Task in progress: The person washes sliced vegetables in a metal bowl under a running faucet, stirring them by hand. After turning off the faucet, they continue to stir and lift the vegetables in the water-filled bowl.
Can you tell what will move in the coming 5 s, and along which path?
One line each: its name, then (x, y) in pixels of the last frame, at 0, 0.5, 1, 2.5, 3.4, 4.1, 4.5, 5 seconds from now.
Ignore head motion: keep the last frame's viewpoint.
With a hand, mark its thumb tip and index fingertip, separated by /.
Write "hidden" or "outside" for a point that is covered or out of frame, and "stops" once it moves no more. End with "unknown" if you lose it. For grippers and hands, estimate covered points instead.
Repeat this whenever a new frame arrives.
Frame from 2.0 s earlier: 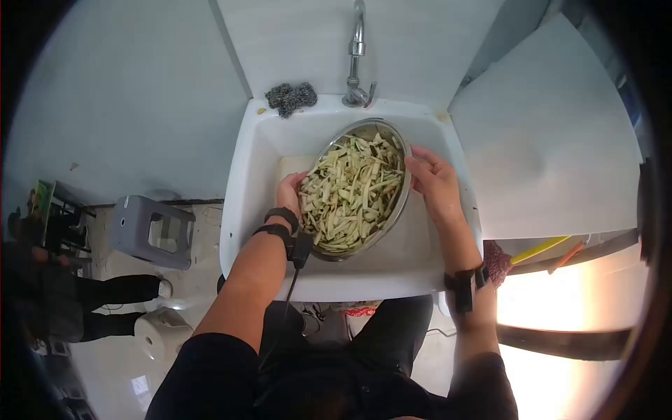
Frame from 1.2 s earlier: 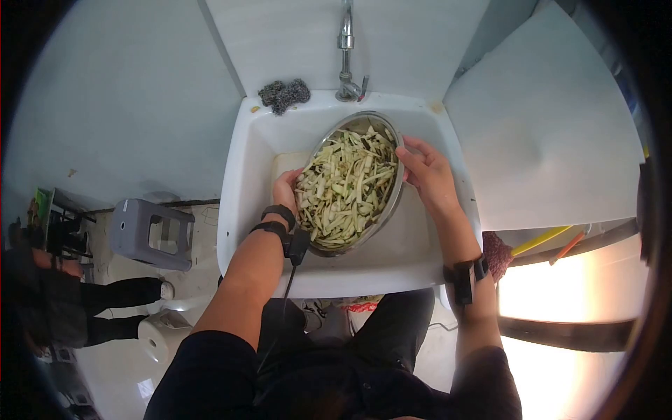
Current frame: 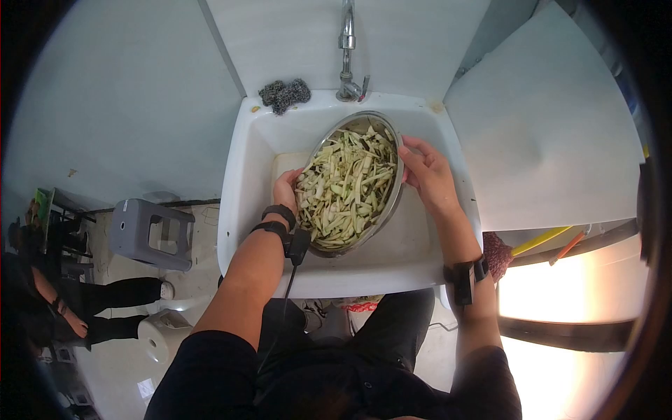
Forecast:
round metal bowl: (349, 184) (349, 184) (349, 183) (335, 185) (332, 185) (331, 185) (338, 185) (342, 184)
sliced vegetable strips: (344, 187) (345, 187) (344, 186) (334, 185) (329, 191) (332, 186) (337, 186) (342, 187)
chrome faucet handle: (365, 85) (365, 85) (365, 85) (365, 85) (365, 85) (365, 85) (349, 83) (350, 86)
right hand: (403, 149)/(400, 142) (401, 151)/(399, 143) (402, 151)/(399, 142) (380, 167)/(396, 188) (386, 169)/(405, 188) (362, 104)/(357, 75) (349, 106)/(342, 81) (360, 116)/(351, 102)

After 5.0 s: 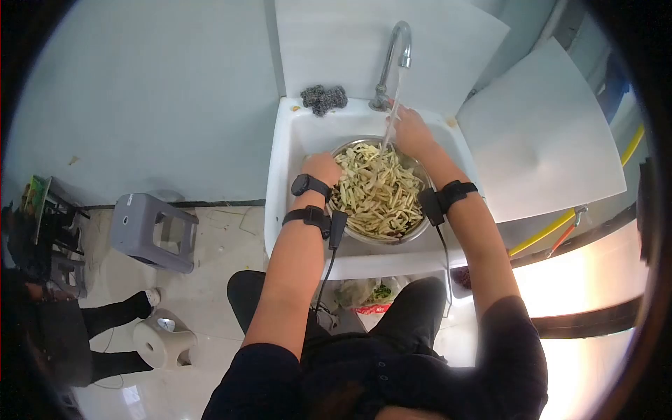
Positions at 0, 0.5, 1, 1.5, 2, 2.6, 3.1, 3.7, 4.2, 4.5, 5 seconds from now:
sliced vegetable strips: (378, 192) (377, 194) (378, 193) (380, 195) (373, 200) (369, 199) stops
left hand: (333, 165)/(326, 162) (326, 151)/(331, 143) (332, 168)/(327, 159) (335, 174)/(328, 173) (329, 174)/(324, 171) (331, 172)/(323, 165) (333, 172)/(319, 161) (324, 165)/(317, 162) stops
right hand: (399, 131)/(391, 118) (390, 193)/(399, 189) (423, 177)/(425, 175) (427, 187)/(429, 188) (426, 207)/(428, 211) (423, 191)/(424, 191) (418, 191)/(418, 193) (415, 185)/(413, 183) (412, 189)/(416, 190) stops

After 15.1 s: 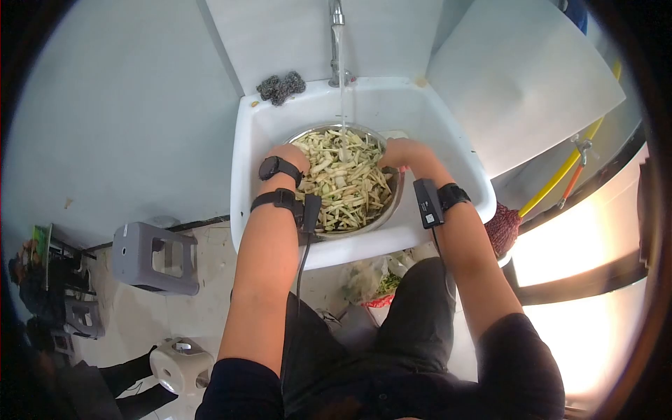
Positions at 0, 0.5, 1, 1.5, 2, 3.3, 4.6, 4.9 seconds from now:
right hand: (385, 165)/(394, 165) (385, 167)/(394, 165) (384, 168)/(393, 165) (380, 169)/(394, 165) (362, 119)/(357, 113) (354, 168)/(357, 163) (353, 166)/(357, 167) (349, 137)/(352, 139)

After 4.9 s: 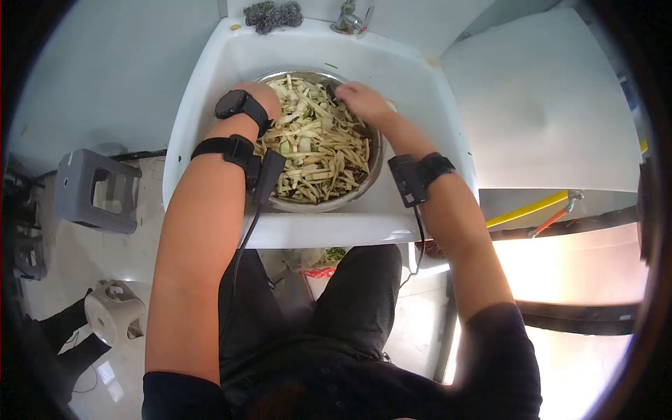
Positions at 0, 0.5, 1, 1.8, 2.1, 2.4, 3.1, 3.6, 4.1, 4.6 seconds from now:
left hand: (262, 109)/(256, 109) (263, 109)/(258, 110) (261, 108)/(257, 108) (261, 112)/(257, 112) (262, 110)/(257, 109) (262, 111)/(257, 109) (262, 110)/(258, 104) (264, 106)/(256, 94) stops
right hand: (334, 90)/(336, 94) (322, 111)/(332, 132) (307, 143)/(301, 133) (292, 124)/(305, 123) (293, 125)/(297, 130) (294, 122)/(301, 128) (306, 149)/(293, 135) (306, 152)/(300, 141) (311, 163)/(302, 149) (323, 147)/(306, 140)

